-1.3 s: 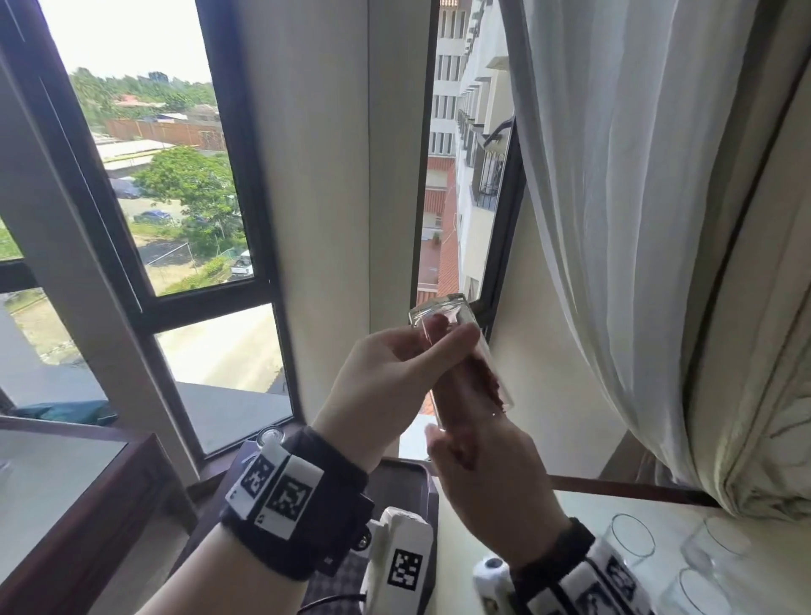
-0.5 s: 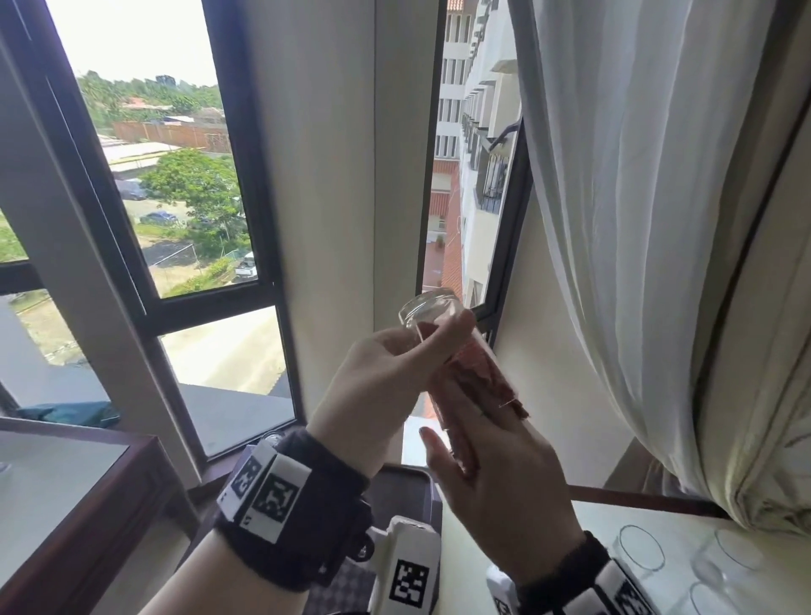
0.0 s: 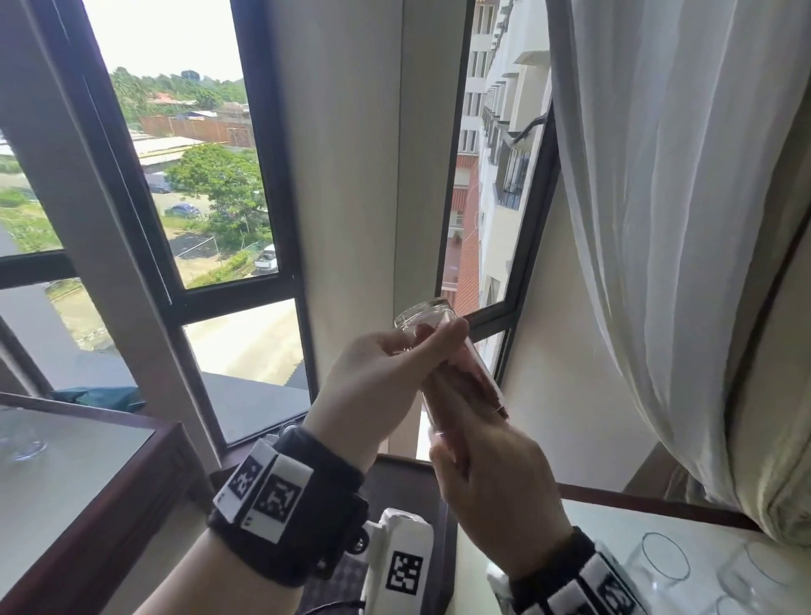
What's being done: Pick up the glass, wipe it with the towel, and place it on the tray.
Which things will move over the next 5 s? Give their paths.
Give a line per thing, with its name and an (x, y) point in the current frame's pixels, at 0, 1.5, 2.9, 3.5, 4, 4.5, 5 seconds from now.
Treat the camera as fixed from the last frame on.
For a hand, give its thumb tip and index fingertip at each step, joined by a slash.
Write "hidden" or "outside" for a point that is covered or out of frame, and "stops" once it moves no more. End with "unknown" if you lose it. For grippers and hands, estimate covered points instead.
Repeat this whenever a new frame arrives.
clear drinking glass: (451, 363) (262, 521) (266, 509) stops
clear drinking glass: hidden hidden outside (542, 600) (567, 471) (516, 396) (499, 373)
red towel: (463, 378) (390, 544) (650, 598) outside (608, 410) (553, 377) (551, 357)
left hand: (473, 331)/(459, 376) (281, 521)/(256, 503) outside/(514, 554) outside/(532, 551) (570, 412)/(586, 430) (516, 313)/(527, 356) (504, 287)/(516, 320)
right hand: (434, 445)/(425, 365) (395, 543)/(375, 522) (653, 577)/(647, 564) (722, 607)/(717, 607) (604, 426)/(609, 354) (553, 394)/(566, 306) (541, 380)/(538, 305)

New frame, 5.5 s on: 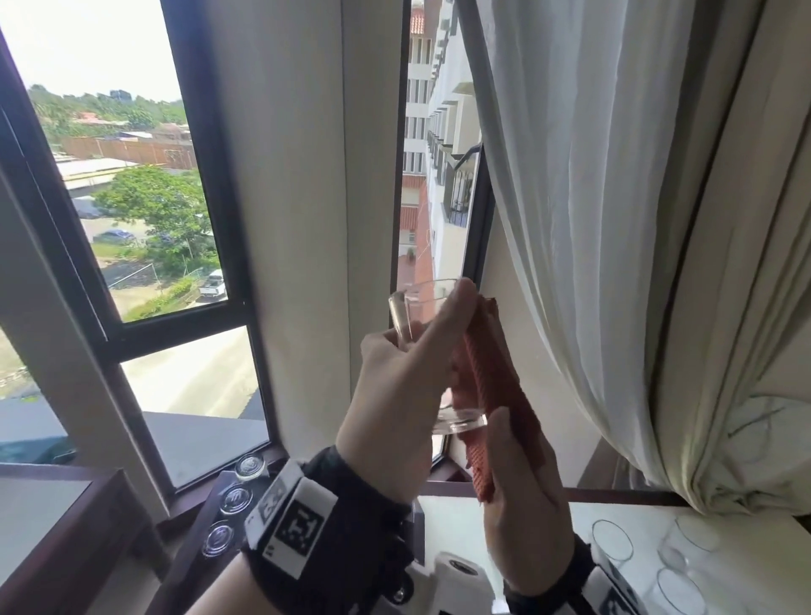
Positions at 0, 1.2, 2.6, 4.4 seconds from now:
clear drinking glass: (441, 355) (440, 358) (440, 354) (429, 339)
red towel: (489, 387) (466, 403) (471, 409) (471, 433)
left hand: (479, 292)/(470, 343) (408, 291)/(442, 318) (416, 296)/(451, 326) (422, 279)/(455, 328)
right hand: (515, 480)/(455, 458) (478, 439)/(444, 397) (491, 454)/(442, 416) (469, 464)/(456, 391)

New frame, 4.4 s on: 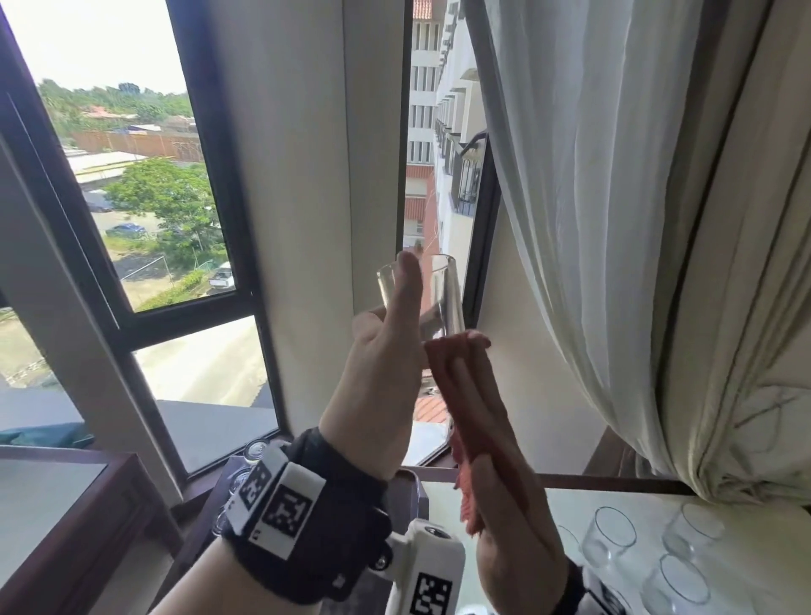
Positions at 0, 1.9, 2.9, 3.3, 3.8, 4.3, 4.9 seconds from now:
clear drinking glass: (424, 320) (468, 365) (445, 339) (450, 342) (441, 349) (426, 362) (450, 387)
red towel: (466, 412) (508, 335) (491, 344) (479, 372) (470, 389) (455, 401) (483, 367)
left hand: (418, 260)/(454, 311) (479, 331)/(457, 337) (420, 286)/(451, 321) (490, 325)/(437, 322) (433, 311)/(432, 325) (407, 313)/(427, 333) (480, 361)/(434, 360)
right hand: (464, 442)/(453, 371) (454, 395)/(483, 340) (477, 374)/(440, 377) (424, 422)/(422, 391) (428, 441)/(480, 352) (437, 447)/(412, 430) (424, 417)/(469, 361)

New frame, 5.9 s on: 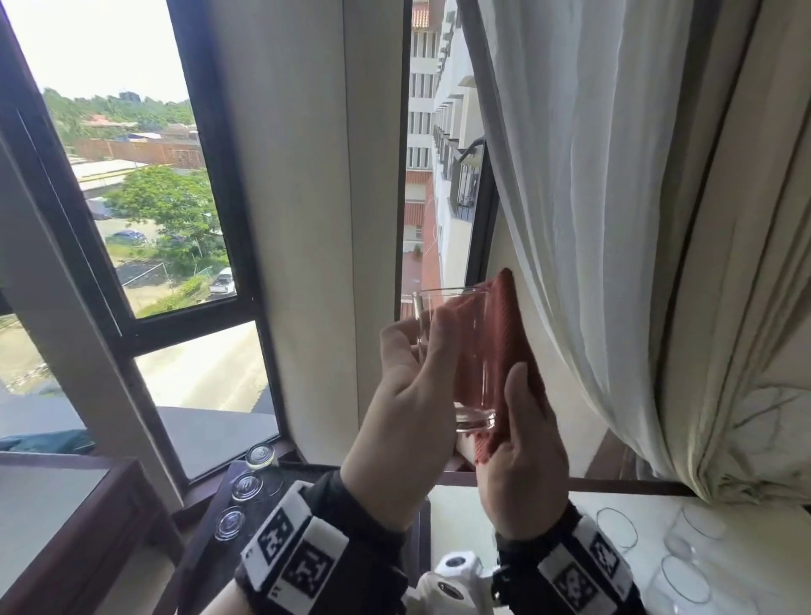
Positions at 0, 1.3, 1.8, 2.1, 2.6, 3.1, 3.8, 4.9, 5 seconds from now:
clear drinking glass: (457, 359) (425, 312) (411, 312) (446, 352) (459, 345) (452, 341) (451, 353) (418, 311) (417, 305)
red towel: (494, 358) (450, 357) (443, 376) (462, 372) (491, 365) (489, 364) (490, 330) (451, 377) (447, 409)
left hand: (443, 318)/(449, 330) (414, 287)/(435, 309) (387, 271)/(446, 300) (483, 329)/(438, 328) (457, 314)/(450, 304) (442, 298)/(446, 303) (438, 315)/(461, 333) (405, 274)/(444, 306) (454, 273)/(438, 309)
right hand: (466, 416)/(478, 335) (437, 437)/(426, 367) (469, 439)/(442, 390) unknown

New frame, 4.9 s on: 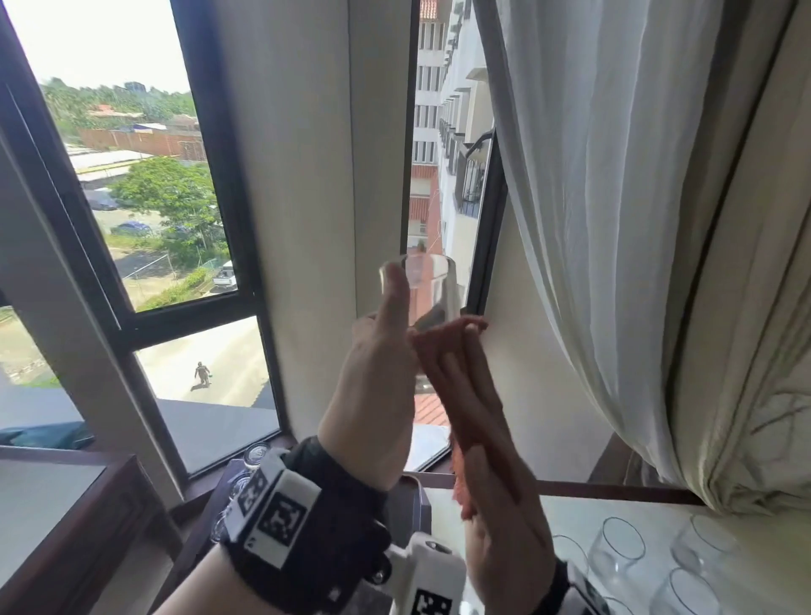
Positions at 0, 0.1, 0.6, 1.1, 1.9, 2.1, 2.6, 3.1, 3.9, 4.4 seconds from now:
clear drinking glass: (423, 317) (422, 311) (445, 339) (435, 332) (469, 366) (472, 372) (463, 362) (458, 358) (442, 348) (485, 389)
red towel: (459, 393) (454, 427) (476, 354) (470, 366) (501, 374) (519, 335) (507, 340) (505, 351) (496, 389) (533, 363)
left hand: (410, 278)/(451, 311) (464, 279)/(445, 315) (426, 291)/(465, 321) (420, 294)/(452, 323) (513, 354)/(449, 341) (462, 324)/(492, 350) (438, 310)/(474, 326) (427, 301)/(477, 321) (482, 385)/(426, 319) (495, 433)/(447, 344)
right hand: (446, 449)/(430, 386) (393, 530)/(416, 466) (475, 410)/(452, 340) (463, 422)/(438, 349) (445, 414)/(490, 358) (506, 376)/(500, 335) (486, 381)/(473, 343) (465, 392)/(486, 360) (566, 366)/(493, 341) (589, 340)/(536, 338)

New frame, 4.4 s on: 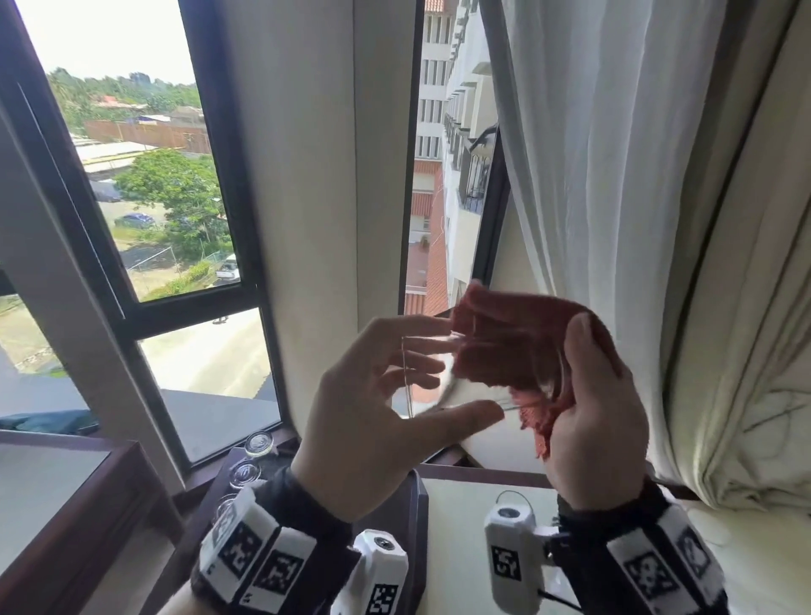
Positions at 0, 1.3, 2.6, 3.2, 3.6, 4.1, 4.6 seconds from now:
clear drinking glass: (479, 374) (468, 347) (498, 375) (458, 291) (505, 331) (498, 328) (489, 323)
red towel: (526, 349) (543, 372) (545, 356) (520, 336) (502, 343) (496, 335) (480, 347)
left hand: (488, 416)/(443, 330) (486, 385)/(431, 314) (528, 390)/(494, 362) (470, 271)/(492, 313) (520, 355)/(514, 327) (523, 336)/(506, 347) (508, 335)/(495, 353)
right hand: (581, 326)/(530, 324) (560, 376)/(508, 356) (575, 368)/(537, 327) (479, 394)/(494, 317) (464, 404)/(451, 350) (470, 405)/(448, 349) (437, 411)/(434, 362)

